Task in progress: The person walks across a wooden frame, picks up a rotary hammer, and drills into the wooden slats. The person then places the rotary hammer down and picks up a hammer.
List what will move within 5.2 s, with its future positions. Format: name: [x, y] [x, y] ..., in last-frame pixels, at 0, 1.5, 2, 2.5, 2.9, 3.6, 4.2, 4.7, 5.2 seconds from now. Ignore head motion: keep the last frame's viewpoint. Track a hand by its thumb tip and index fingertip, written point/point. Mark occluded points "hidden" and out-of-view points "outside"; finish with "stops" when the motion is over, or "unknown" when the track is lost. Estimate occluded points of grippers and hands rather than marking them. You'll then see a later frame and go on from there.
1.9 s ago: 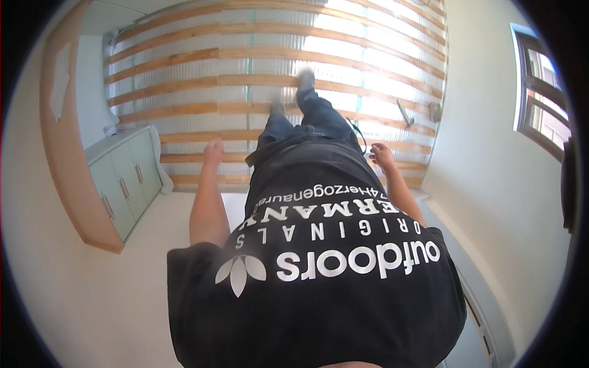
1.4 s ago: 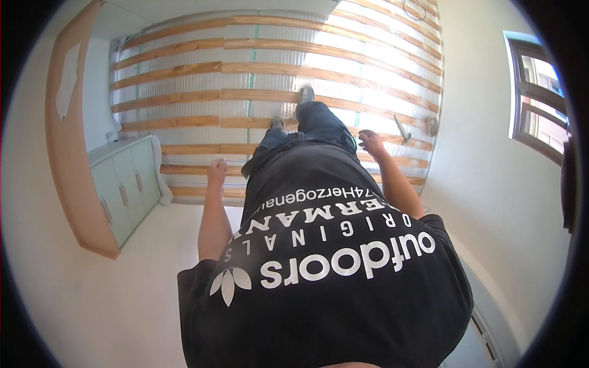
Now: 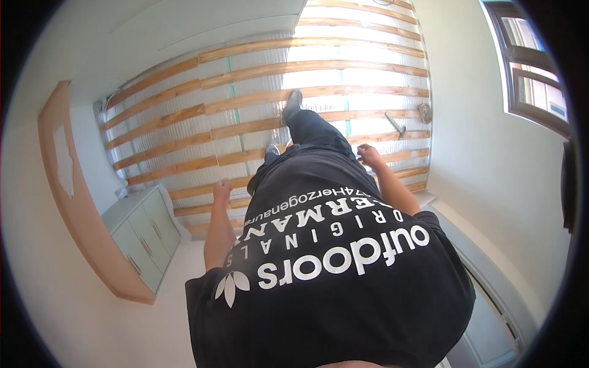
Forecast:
left hand: [229, 181]/[229, 179] [298, 16]/[298, 17] outside [366, 3]/[361, 4] outside outside unknown
right hand: [357, 149]/[356, 148] [403, 98]/[398, 101] [407, 98]/[403, 102] [463, 83]/[458, 85] [455, 65]/[449, 71] [457, 34]/[455, 38] outside [439, 0]/[437, 2] outside

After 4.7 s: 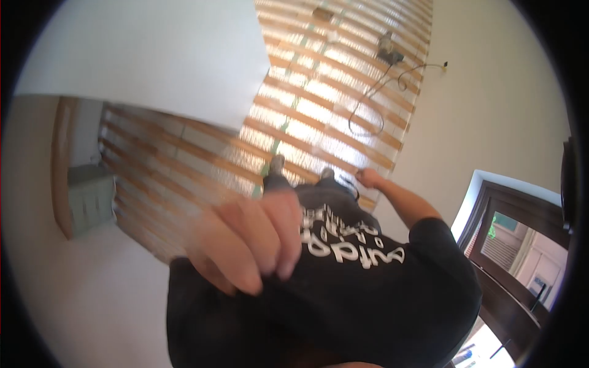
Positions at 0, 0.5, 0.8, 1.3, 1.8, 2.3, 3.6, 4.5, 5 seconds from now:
left hand: [229, 299]/[239, 299] [135, 189]/[138, 215] [116, 202]/[133, 231] [204, 345]/[283, 352] [310, 151]/[320, 146] [246, 210]/[248, 207] [337, 278]/[332, 273] [342, 308]/[341, 304] [337, 300]/[335, 298]
right hand: [354, 176]/[357, 175] [327, 167]/[330, 167] [342, 184]/[344, 186] [358, 178]/[359, 180] [369, 201]/[368, 203] [347, 211]/[347, 213] [381, 201]/[379, 199] [391, 262]/[386, 254] [384, 221]/[383, 218]

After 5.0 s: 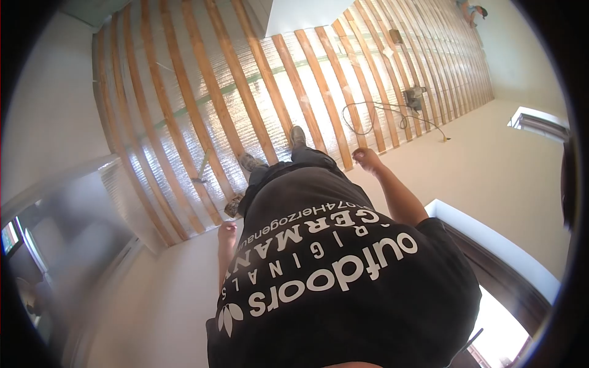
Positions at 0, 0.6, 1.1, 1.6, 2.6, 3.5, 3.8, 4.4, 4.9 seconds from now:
left hand: [235, 226]/[234, 224] [231, 205]/[230, 200] [234, 216]/[233, 209] [237, 222]/[236, 219] [239, 220]/[240, 216] [232, 213]/[228, 212] [230, 206]/[232, 213] [231, 204]/[234, 213] [225, 210]/[229, 212]
right hand: [353, 158]/[353, 156] [355, 168]/[354, 167] [344, 154]/[343, 153] [339, 154]/[337, 150] [336, 149]/[338, 150] [342, 169]/[340, 168] [342, 171]/[341, 170] [341, 160]/[338, 158] [335, 160]/[334, 159]

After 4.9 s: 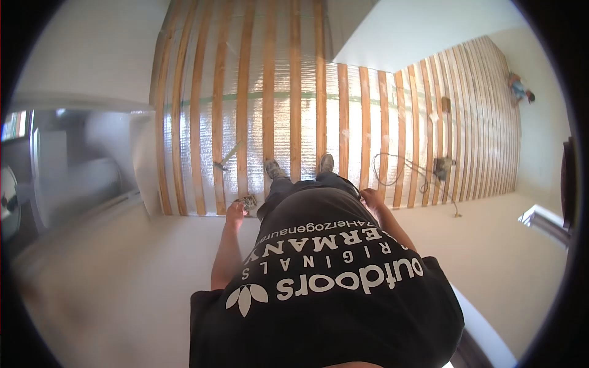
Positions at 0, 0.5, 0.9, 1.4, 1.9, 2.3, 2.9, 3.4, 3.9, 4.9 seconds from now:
gray corded rotary hammer: [443, 167] [443, 167] [443, 167] [443, 167] [443, 167] [443, 167] [443, 167] [443, 167] [443, 167] [454, 165]
left hand: [243, 201]/[244, 205] [248, 214]/[249, 212] [251, 225]/[248, 217] [247, 221]/[246, 214] [261, 170]/[261, 165] [345, 149]/[340, 147] [402, 103]/[399, 102] [478, 113]/[473, 112] [481, 131]/[479, 130] [476, 131]/[475, 130]
right hand: [358, 196]/[358, 195] [355, 184]/[354, 187] [349, 176]/[350, 176] [359, 180]/[360, 181] [376, 224]/[372, 226] [407, 212]/[402, 214] [436, 205]/[432, 207] [462, 190]/[457, 192] [469, 174]/[466, 175] [455, 158]/[454, 161]

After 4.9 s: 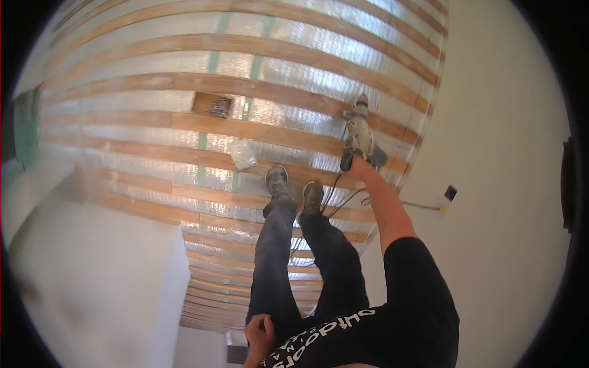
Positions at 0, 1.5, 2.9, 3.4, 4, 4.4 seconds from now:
gray corded rotary hammer: [360, 136] hidden [202, 365] [188, 357] [167, 355] [159, 355]
left hand: [267, 317]/[266, 317] [300, 363]/[300, 359] outside [254, 366]/[256, 365] [222, 365]/[223, 364] [196, 364]/[196, 363]
right hand: [342, 169]/[349, 158] outside/[273, 364] outside [189, 365]/[190, 365] [166, 362]/[167, 360] [158, 361]/[159, 360]

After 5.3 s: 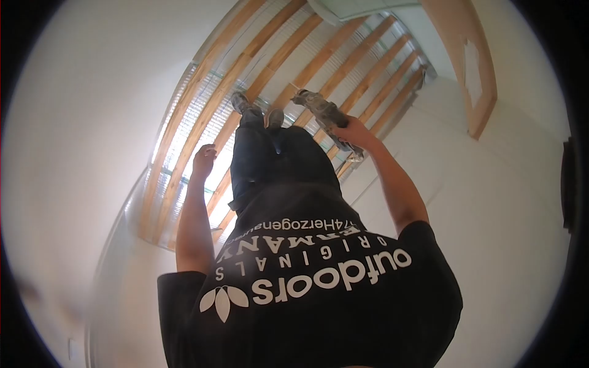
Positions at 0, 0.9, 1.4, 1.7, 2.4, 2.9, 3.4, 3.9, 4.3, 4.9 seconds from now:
gray corded rotary hammer: [327, 114] [277, 72] [273, 79] [268, 83] [267, 87] [268, 83] [270, 80] stops
left hand: [212, 151]/[214, 147] [243, 123]/[245, 123] [245, 122]/[248, 122] [249, 124]/[252, 124] [255, 119]/[256, 119] [254, 116]/[255, 116] [254, 111]/[255, 112] stops
right hand: [334, 132]/[334, 125] [288, 82]/[286, 79] [279, 91]/[281, 88] [269, 96]/[274, 91] [270, 101]/[274, 97] [270, 97]/[273, 92] [271, 93]/[274, 89] [268, 92]/[272, 90] stops

